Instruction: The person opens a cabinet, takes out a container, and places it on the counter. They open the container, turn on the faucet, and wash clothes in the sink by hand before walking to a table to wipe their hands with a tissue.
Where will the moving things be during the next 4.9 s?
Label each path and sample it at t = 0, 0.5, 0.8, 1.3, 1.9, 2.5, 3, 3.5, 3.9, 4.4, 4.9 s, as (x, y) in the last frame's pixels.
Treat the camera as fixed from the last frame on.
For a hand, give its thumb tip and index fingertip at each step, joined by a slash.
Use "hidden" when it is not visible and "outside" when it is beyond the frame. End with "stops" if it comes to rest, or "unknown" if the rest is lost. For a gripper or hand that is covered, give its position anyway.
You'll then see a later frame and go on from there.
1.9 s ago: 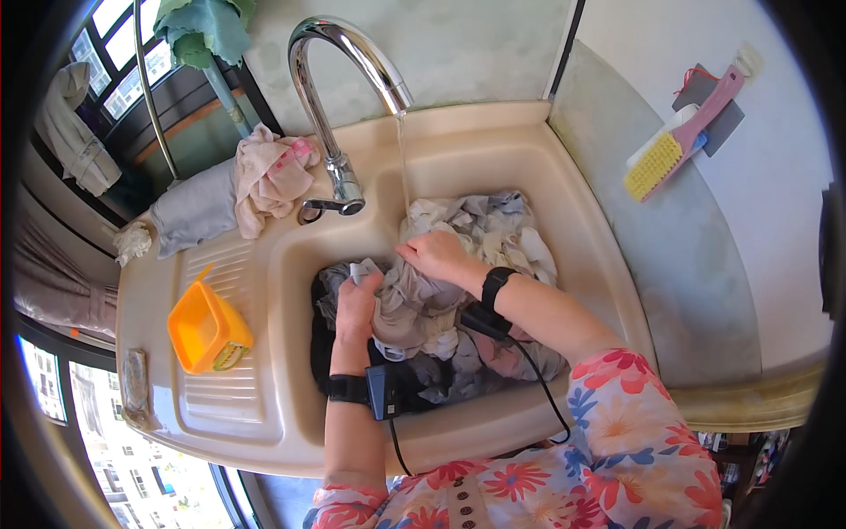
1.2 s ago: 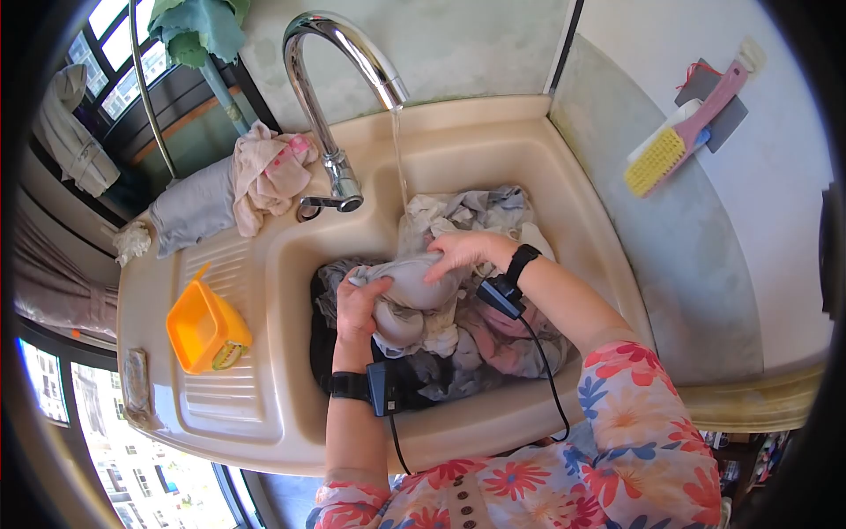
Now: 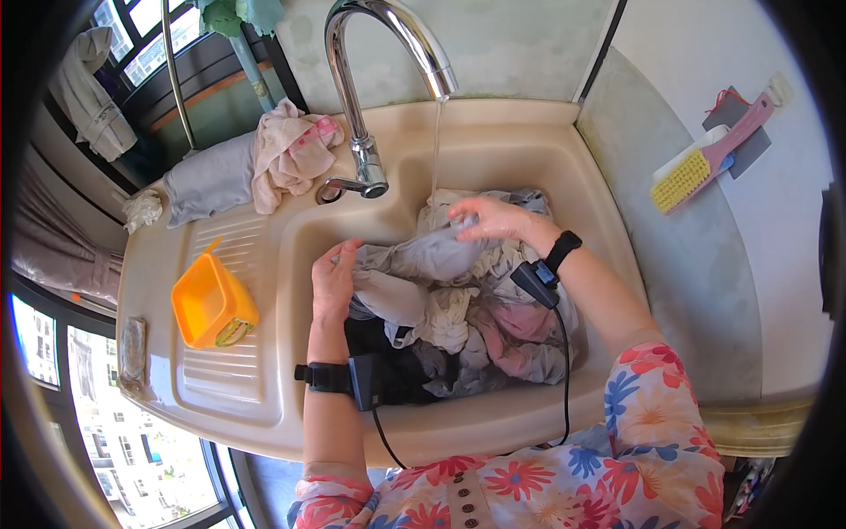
light grey bra: (412, 271) (423, 265) (419, 255) (435, 289) (429, 285) (437, 281) (439, 284) (443, 282) (436, 283) stops
left hand: (352, 241)/(358, 242) (384, 302)/(375, 272) (358, 259)/(354, 250) (407, 254)/(424, 252) (398, 266)/(408, 259) (424, 281)/(412, 255) (426, 278)/(409, 267) (426, 277)/(412, 267) (418, 284)/(404, 270) (415, 284)/(404, 259) (415, 282)/(405, 260)
right hand: (456, 238)/(453, 224) (474, 214)/(479, 201) (484, 202)/(485, 192) (423, 264)/(426, 260) (416, 248)/(428, 246) (434, 280)/(421, 267) (443, 278)/(434, 261) (447, 270)/(442, 256) (446, 272)/(436, 254) (455, 270)/(458, 267) (545, 520)/(571, 505)

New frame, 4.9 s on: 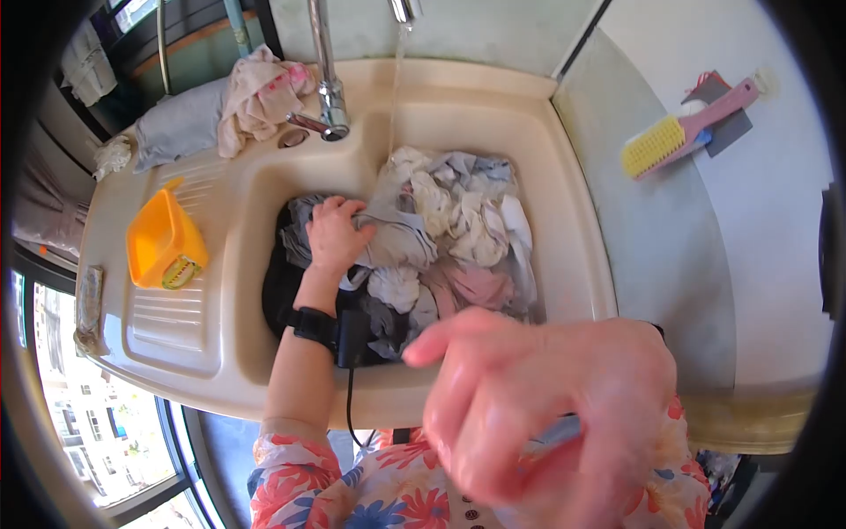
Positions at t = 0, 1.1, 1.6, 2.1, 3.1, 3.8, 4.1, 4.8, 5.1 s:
left hand: (368, 231)/(360, 207) (357, 212)/(352, 190) (388, 209)/(387, 189) unknown
right hand: (496, 492)/(530, 474) (461, 368)/(452, 338) (550, 476)/(549, 455) unknown

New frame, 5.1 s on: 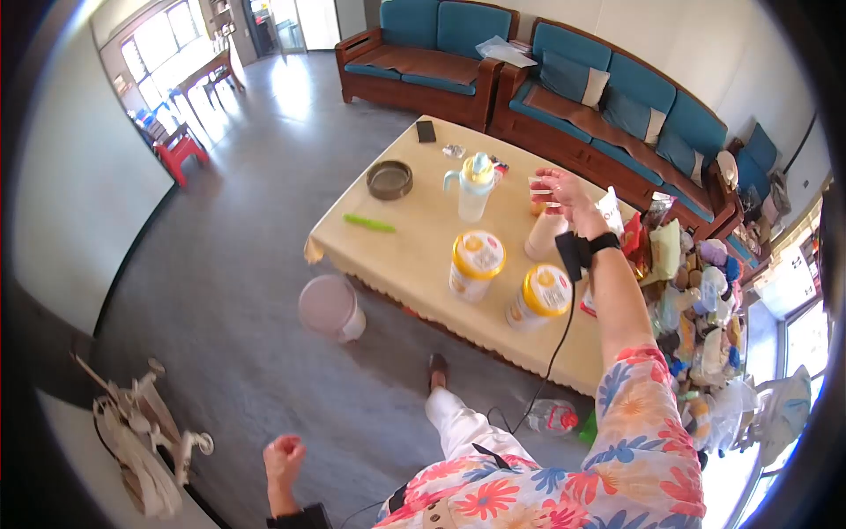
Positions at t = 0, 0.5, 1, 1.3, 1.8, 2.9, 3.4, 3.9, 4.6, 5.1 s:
white tissue: hidden (486, 161) (485, 146) (483, 135) (458, 128) (579, 338) (629, 455) outside (567, 489) (654, 507)
left hand: (300, 449)/(295, 441) (297, 355)/(294, 354) (305, 318)/(303, 318) (307, 313)/(306, 311) (367, 207)/(366, 200) (570, 290)/(587, 287) (651, 441)/(660, 434) (617, 410)/(624, 409) (593, 400)/(602, 398) (606, 411)/(611, 414)
right hand: (541, 179)/(535, 177) (488, 164)/(487, 167) (488, 150)/(485, 150) (489, 132)/(486, 132) (477, 124)/(474, 117) (624, 367)/(609, 356) unknown

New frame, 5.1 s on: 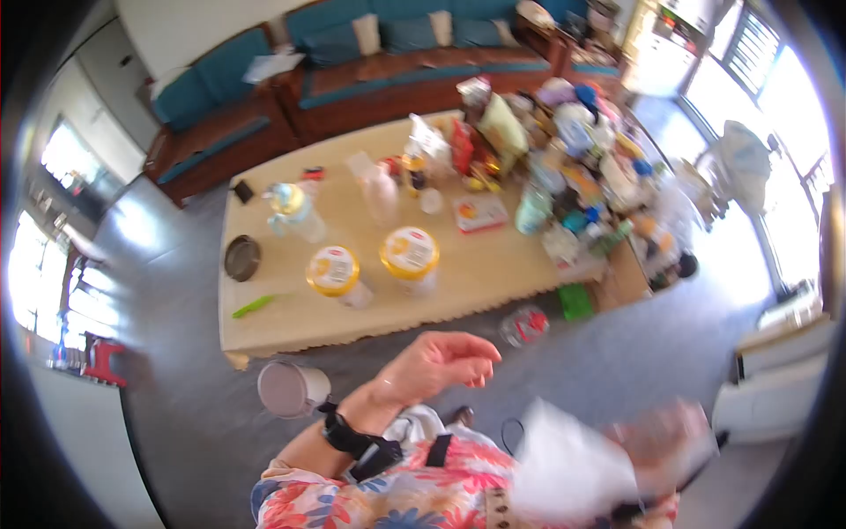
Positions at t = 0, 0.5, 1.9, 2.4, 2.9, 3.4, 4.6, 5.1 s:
white tissue: (566, 466) (540, 362) hidden hidden (661, 507) (555, 505) (238, 270) (218, 240)
left hand: (482, 365)/(499, 357) (514, 358)/(523, 349) (474, 375)/(482, 359) (469, 362)/(478, 353) (466, 366)/(475, 360) (455, 366)/(462, 361) (238, 281)/(248, 267) (233, 258)/(218, 250)
right hand: (616, 399)/(597, 388) (563, 352)/(559, 343) outside/(628, 518) (710, 525)/outside (621, 483)/outside (558, 522)/outside (261, 271)/(258, 268) (362, 271)/(359, 265)

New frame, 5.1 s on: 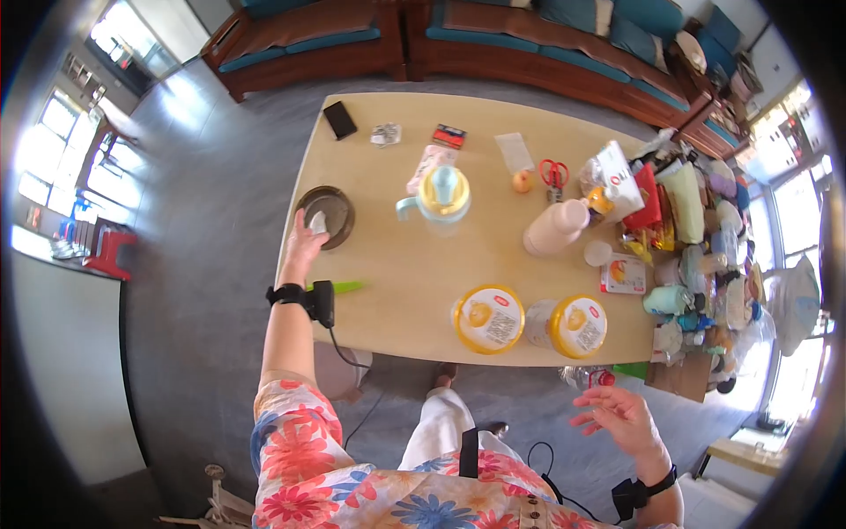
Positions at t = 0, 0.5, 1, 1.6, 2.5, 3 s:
white tissue: (317, 222) (385, 261) hidden hidden hidden hidden
left hand: (327, 237)/(300, 212) (436, 380)/(435, 376) (668, 437)/(666, 428) (742, 435)/(741, 433) (785, 390)/(784, 389) (793, 389)/(792, 388)
right hand: (595, 413)/(586, 395) (695, 472)/(690, 464) (716, 504)/(715, 499) unknown

